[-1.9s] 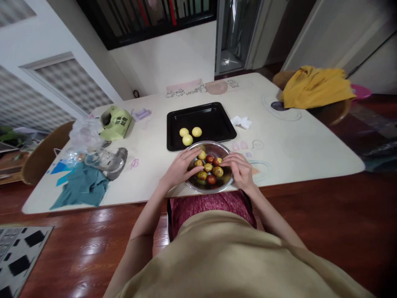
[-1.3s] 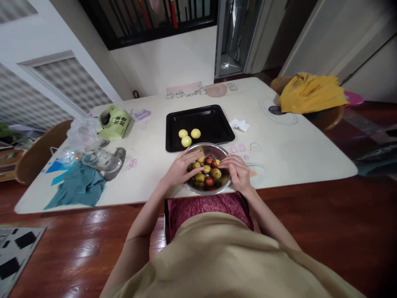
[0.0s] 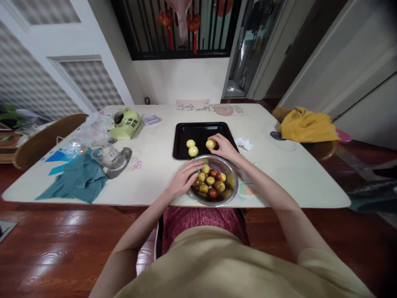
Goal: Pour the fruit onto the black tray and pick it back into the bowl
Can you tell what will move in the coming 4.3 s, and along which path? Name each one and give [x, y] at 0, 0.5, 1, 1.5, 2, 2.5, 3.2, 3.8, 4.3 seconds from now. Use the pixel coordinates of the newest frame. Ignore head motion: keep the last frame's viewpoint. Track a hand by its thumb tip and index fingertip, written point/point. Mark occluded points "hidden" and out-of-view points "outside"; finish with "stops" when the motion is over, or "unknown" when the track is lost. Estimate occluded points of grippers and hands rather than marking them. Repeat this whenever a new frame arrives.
yellow lemon: [211, 144] [212, 169] [210, 172] stops
yellow lemon: [193, 151] [193, 151] [193, 151] [193, 151] [191, 150] [186, 152] [188, 150] [223, 178] [222, 177]
left hand: [197, 174]/[206, 167] [197, 174]/[205, 167] [196, 173]/[205, 167] [193, 161]/[199, 154] [193, 154]/[197, 151] [189, 154]/[188, 148] [191, 154]/[189, 147] [229, 185]/[225, 174] [229, 178]/[221, 174]
right hand: [210, 149]/[207, 141] [211, 173]/[210, 164] [207, 178]/[204, 165] [220, 174]/[217, 167] [235, 175]/[226, 177] stops

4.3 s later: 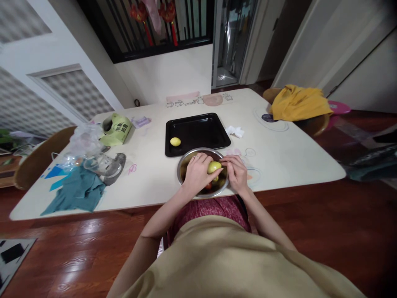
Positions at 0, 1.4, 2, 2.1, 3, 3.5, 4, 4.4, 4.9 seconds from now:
yellow lemon: [175, 142] [176, 143] [190, 162] [195, 171] [203, 177] stops
left hand: [222, 168]/[214, 165] [177, 146]/[180, 140] [194, 168]/[194, 156] [199, 176]/[199, 165] [205, 185]/[206, 172] [204, 184]/[207, 173] [195, 172]/[198, 162] [189, 166]/[195, 161] [188, 166]/[195, 161]

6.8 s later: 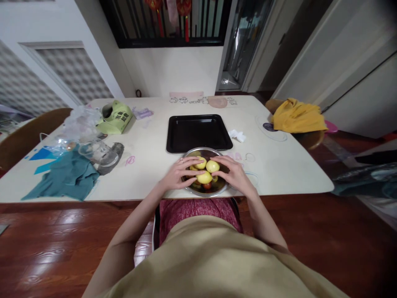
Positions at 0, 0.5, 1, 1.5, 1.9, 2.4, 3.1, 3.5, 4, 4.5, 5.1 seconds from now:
steel bowl: [205, 172] [205, 172] [205, 172] [205, 172] [209, 156] [197, 130] [198, 127] [208, 124] [221, 124] [214, 145] [203, 174]
yellow lemon: [200, 163] [199, 163] [198, 163] [198, 163] [202, 149] hidden hidden hidden hidden hidden [181, 137]
yellow lemon: [213, 166] [211, 166] [212, 166] [212, 166] [214, 151] [197, 127] [191, 132] stops
yellow lemon: [204, 177] [204, 177] [204, 177] [204, 177] [208, 162] [192, 139] [186, 142] [182, 145] [178, 145] stops
left hand: [196, 179]/[207, 173] [196, 179]/[207, 172] [188, 164]/[194, 154] [191, 167]/[195, 156] [214, 171]/[217, 145] [199, 145]/[192, 124] [191, 144]/[190, 126] [190, 143]/[189, 129] [190, 143]/[188, 130] [189, 142]/[186, 128] [178, 139]/[182, 134]
right hand: [211, 172]/[208, 159] [212, 173]/[209, 158] [227, 165]/[226, 158] [218, 174]/[218, 174] [226, 157]/[224, 157] [208, 124]/[206, 127] [207, 117]/[207, 120] [217, 113]/[217, 116] [232, 113]/[232, 114] unknown

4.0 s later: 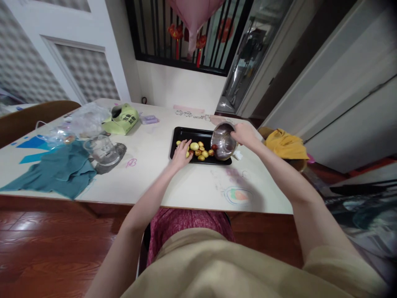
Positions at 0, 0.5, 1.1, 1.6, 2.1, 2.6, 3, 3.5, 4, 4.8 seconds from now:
steel bowl: [224, 141] [216, 158] [205, 185] stops
red jujube: [211, 152] [211, 152] [211, 152] [210, 157] [216, 154] [206, 177] stops
red jujube: hidden hidden [192, 152] [192, 152] [192, 152] [192, 152] [192, 152] [191, 151] [193, 151] [204, 174]
left hand: [191, 154]/[192, 141] [192, 152]/[191, 139] [185, 148]/[188, 143] [190, 161]/[197, 162] [190, 162]/[196, 165] [190, 161]/[195, 166] [187, 156]/[191, 158] [192, 154]/[192, 151] [190, 154]/[193, 151] [197, 180]/[202, 178]

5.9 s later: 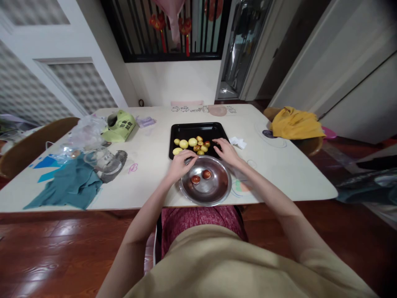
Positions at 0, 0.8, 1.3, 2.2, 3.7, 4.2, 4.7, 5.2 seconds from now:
mottled yellow jujube: [207, 144] [210, 147] [215, 153] [211, 184] stops
mottled yellow jujube: [177, 142] [177, 142] [177, 142] [177, 142] [184, 145] [198, 173] [199, 175] [194, 179]
left hand: [197, 158]/[199, 160] [197, 157]/[198, 159] [197, 157]/[198, 159] [196, 157]/[198, 159] [187, 148]/[187, 141] [200, 179]/[204, 174] [201, 180]/[205, 176] [202, 171]/[205, 171]
right hand: [215, 147]/[211, 142] [207, 151]/[207, 147] [213, 158]/[211, 150] [211, 188]/[206, 184] [229, 175]/[218, 180] stops

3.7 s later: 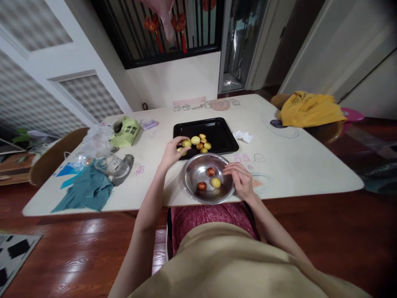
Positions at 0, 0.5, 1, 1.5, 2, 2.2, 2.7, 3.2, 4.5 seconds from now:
mottled yellow jujube: [185, 144] [202, 171] [203, 173] [197, 177] stops
mottled yellow jujube: [207, 146] [207, 146] [207, 146] [207, 146] [207, 146] [207, 146] [211, 147] [213, 144] [203, 170]
left hand: [190, 147]/[189, 140] [205, 177]/[209, 172] [205, 178]/[210, 173] [206, 169]/[209, 169] [205, 167]/[209, 169] [206, 168]/[209, 169] [206, 167]/[209, 169] [204, 165]/[206, 167] [195, 154]/[196, 157]
right hand: [233, 172]/[223, 177] [233, 171]/[223, 177] [234, 171]/[223, 178] [235, 170]/[224, 176] [211, 147]/[205, 145] [208, 149]/[205, 147] [210, 150]/[208, 145] [212, 149]/[209, 142] [205, 159]/[202, 159]

